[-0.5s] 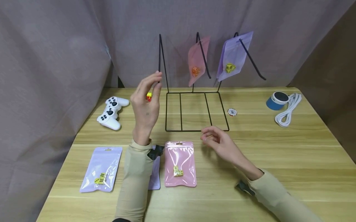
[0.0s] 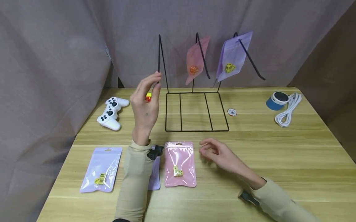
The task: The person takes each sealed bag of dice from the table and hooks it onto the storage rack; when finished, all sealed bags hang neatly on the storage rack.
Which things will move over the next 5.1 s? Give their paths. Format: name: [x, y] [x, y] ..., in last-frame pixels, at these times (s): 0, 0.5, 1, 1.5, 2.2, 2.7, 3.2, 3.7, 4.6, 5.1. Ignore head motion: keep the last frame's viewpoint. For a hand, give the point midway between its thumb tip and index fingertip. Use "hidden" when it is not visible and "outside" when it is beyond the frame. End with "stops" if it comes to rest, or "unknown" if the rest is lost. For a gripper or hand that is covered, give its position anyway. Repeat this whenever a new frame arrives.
pink bag with yellow dice: [180, 164] [180, 164] [180, 164] [179, 164] [187, 161] [187, 158] [189, 151] [192, 144] [198, 135] [200, 132]
right hand: [206, 149] [202, 158] [199, 160] [198, 163] [203, 161] [204, 158] [207, 153] [211, 146] [217, 138] [220, 135]

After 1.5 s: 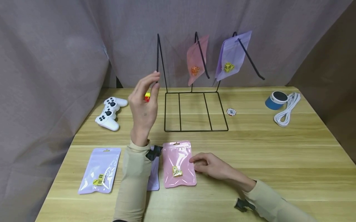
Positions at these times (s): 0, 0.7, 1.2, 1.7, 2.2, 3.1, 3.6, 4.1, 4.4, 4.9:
pink bag with yellow dice: [179, 164] [187, 161] [187, 158] [188, 151] [192, 144] [197, 135] [200, 132] [201, 127] [202, 122] [205, 113]
right hand: [198, 164] [203, 161] [203, 158] [206, 153] [210, 146] [216, 138] [220, 135] [221, 131] [223, 127] [226, 118]

